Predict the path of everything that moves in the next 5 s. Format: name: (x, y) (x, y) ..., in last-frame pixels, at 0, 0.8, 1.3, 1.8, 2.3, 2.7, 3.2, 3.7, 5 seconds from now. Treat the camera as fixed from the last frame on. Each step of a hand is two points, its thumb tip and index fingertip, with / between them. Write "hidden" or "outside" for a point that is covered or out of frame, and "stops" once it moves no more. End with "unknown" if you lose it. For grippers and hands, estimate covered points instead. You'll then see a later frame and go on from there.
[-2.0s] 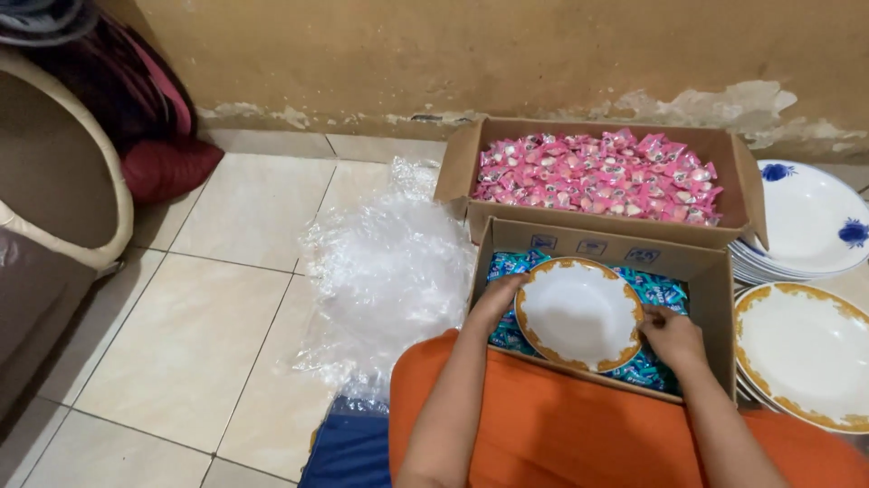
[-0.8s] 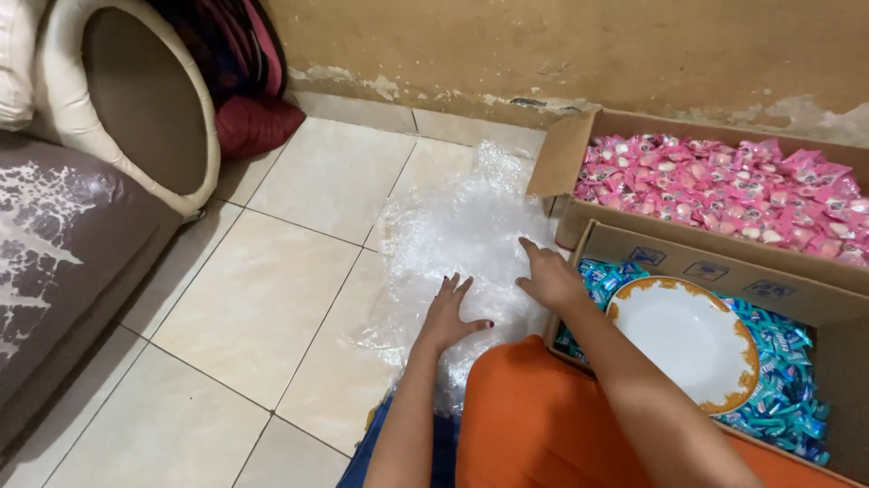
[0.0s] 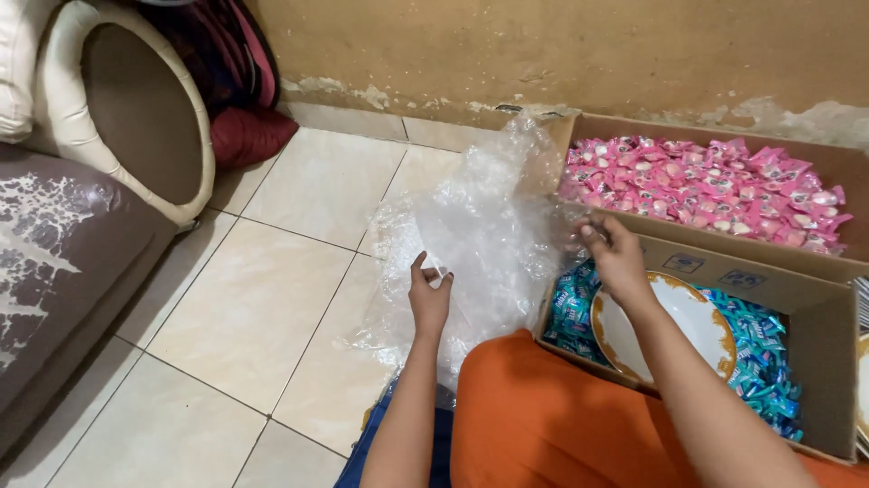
white plate with gold rim: (664, 332) (664, 332) (664, 332) (668, 341) (675, 339) (835, 373) (727, 416) (722, 362) (723, 260)
clear plastic bag: (496, 230) (757, 210) (682, 226) (652, 225) (672, 223) (668, 218) (705, 224) (716, 241) (717, 266)
left hand: (450, 276)/(423, 256) (686, 187)/(704, 146) (691, 346)/(697, 294) (668, 327)/(663, 292) (620, 290)/(646, 273) (636, 279)/(649, 267) (658, 297)/(677, 272) (662, 305)/(606, 266) (680, 335)/(683, 335)
right hand: (586, 230)/(578, 222) (799, 327)/(788, 317) (757, 324)/(716, 305) (710, 336)/(717, 335) (725, 333)/(725, 328) outside (796, 370)/(814, 320) (806, 352)/(801, 331) (773, 302)/(775, 294)

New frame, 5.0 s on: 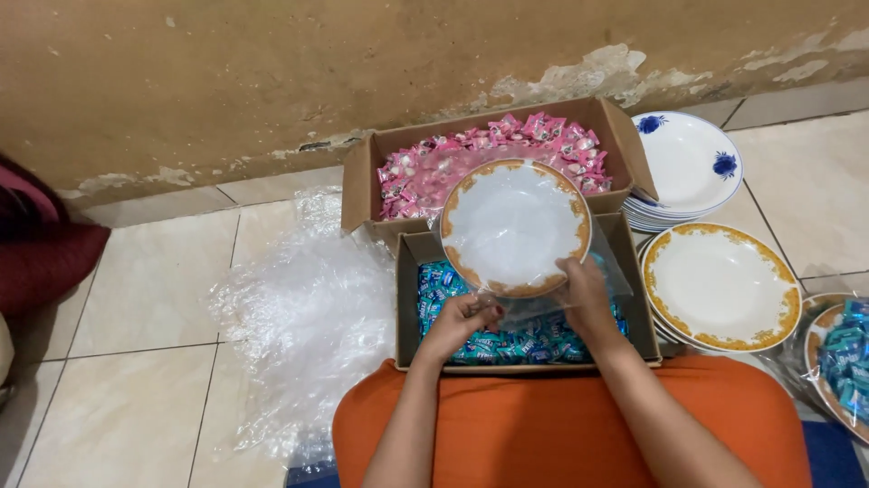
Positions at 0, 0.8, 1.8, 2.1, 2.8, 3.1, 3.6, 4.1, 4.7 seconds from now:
white plate with gold rim: (516, 228) (508, 176) stops
clear plastic bag: (516, 233) (516, 228) (517, 220) (514, 215) (516, 213) (523, 202) (514, 207) stops
left hand: (501, 311)/(504, 309) (483, 296)/(476, 312) (476, 267)/(477, 253) (463, 267)/(464, 262) (448, 220)/(445, 250) (511, 266)/(475, 247) (457, 224)/(450, 232) (458, 270)/(468, 258) (449, 221)/(457, 213)
right hand: (556, 253)/(562, 242) (504, 237)/(508, 225) (585, 285)/(577, 281) (604, 250)/(596, 241) (594, 225)/(576, 238) (572, 231)/(584, 207) (580, 249)/(600, 237) (581, 220)/(587, 214) (571, 231)/(578, 246)

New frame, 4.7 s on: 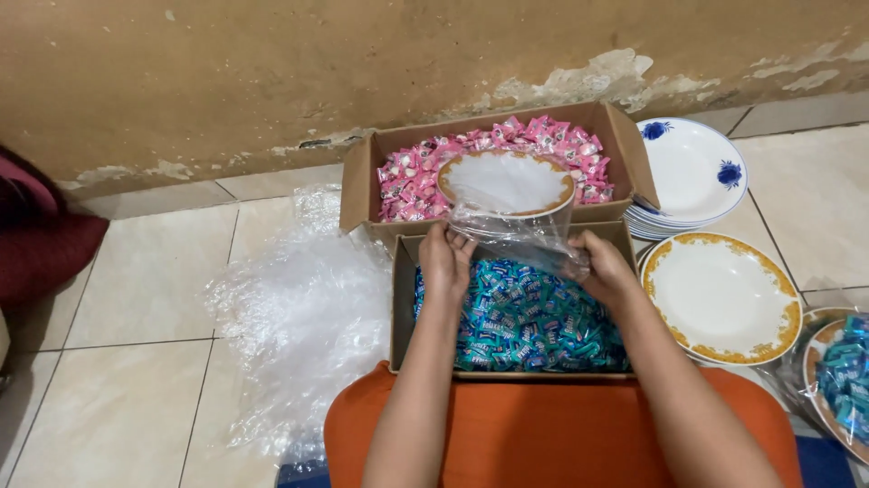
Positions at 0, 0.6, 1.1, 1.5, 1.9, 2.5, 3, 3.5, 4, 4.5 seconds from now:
left hand: (446, 223)/(454, 216) (501, 250)/(482, 237) (435, 229)/(431, 213) (439, 238)/(442, 232) (456, 254)/(458, 249) (440, 227)/(444, 233) (477, 245)/(453, 225) (445, 199)/(448, 190) (455, 203)/(457, 202) (482, 249)/(470, 208)
right hand: (569, 237)/(576, 253) (562, 215)/(583, 198) (554, 257)/(552, 259) (574, 235)/(575, 231) (584, 202)/(584, 199) (566, 200)/(556, 216) (591, 172)/(571, 184) (563, 227)/(564, 205) (556, 218)/(564, 206) (554, 202)/(554, 217)

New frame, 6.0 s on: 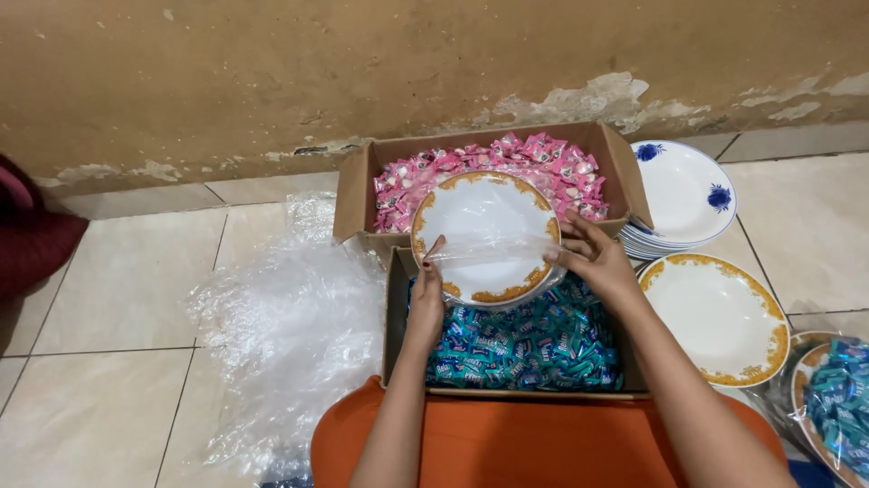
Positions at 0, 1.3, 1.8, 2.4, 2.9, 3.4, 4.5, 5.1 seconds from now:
white plate with gold rim: (485, 237) (490, 326) (504, 325) stops
clear plastic bag: (487, 241) (491, 329) (506, 326) (507, 335) stops
handful of blue candies: hidden hidden hidden hidden hidden hidden (598, 303) (624, 300)
left hand: (425, 255)/(440, 238) (445, 345)/(443, 322) (458, 335)/(458, 327) (448, 326)/(444, 306) (431, 343)/(434, 320) (421, 320)/(414, 303) (432, 312)/(430, 307) (429, 321)/(436, 312)
right hand: (551, 260)/(571, 213) (535, 349)/(545, 323) (551, 344)/(554, 313) (580, 330)/(573, 304) (575, 338)/(569, 323) (594, 307)/(587, 297) (585, 302)/(597, 311) (616, 261)/(610, 270)

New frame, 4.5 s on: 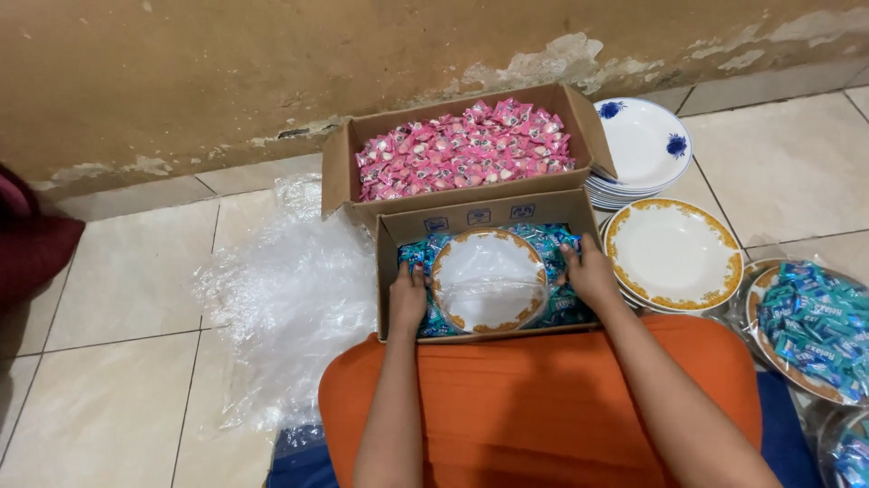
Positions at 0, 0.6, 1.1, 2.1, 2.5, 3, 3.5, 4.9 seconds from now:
handful of blue candies: (570, 249) (585, 237) (581, 268) (513, 302) (476, 262) stops
handful of blue candies: (413, 267) (416, 279) (417, 281) (418, 289) (459, 304) (484, 301) stops
left hand: (417, 266)/(415, 265) (415, 276)/(422, 270) (412, 271)/(419, 261) (403, 262)/(430, 264) (459, 279)/(479, 288) (432, 283)/(431, 266) (424, 316)/(422, 294) (409, 284)/(414, 262)
right hand: (555, 245)/(567, 254) (573, 198)/(569, 207) (598, 240)/(590, 247) (519, 264)/(491, 280) (563, 236)/(540, 242) (556, 287)/(547, 263) (548, 292)/(545, 269) (561, 253)/(555, 244)

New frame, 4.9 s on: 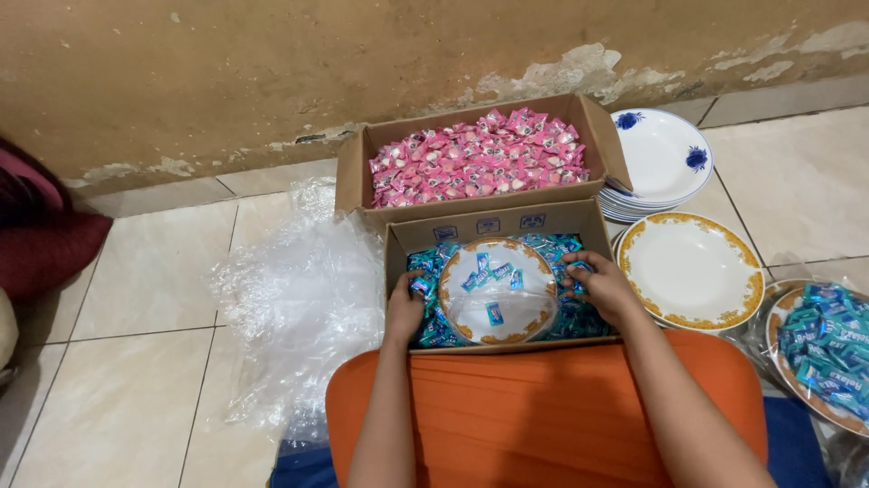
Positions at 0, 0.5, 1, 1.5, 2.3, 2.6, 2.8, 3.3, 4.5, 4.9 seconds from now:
handful of blue candies: (577, 275) (579, 277) (570, 276) (571, 276) (573, 276) (578, 274) (579, 273) (547, 292) (504, 278) (504, 278)
handful of blue candies: (421, 286) (424, 292) (424, 298) (419, 291) hidden hidden hidden (430, 305) (502, 309) (502, 309)
left hand: (417, 293)/(423, 271) (425, 289)/(418, 272) (423, 285)/(424, 275) (424, 295)/(413, 271) (414, 298)/(423, 298) (435, 329)/(430, 322) (430, 320)/(424, 311) (428, 295)/(434, 288) (438, 301)/(437, 304) (434, 332)/(432, 308)
right hand: (572, 267)/(566, 258) (577, 255)/(565, 252) (573, 268)/(560, 271) (576, 290)/(583, 282) (575, 251)/(562, 258) (590, 241)/(564, 254) (593, 241)/(565, 253) (556, 250)/(527, 267) (566, 293)/(562, 276) (567, 296)/(557, 284)

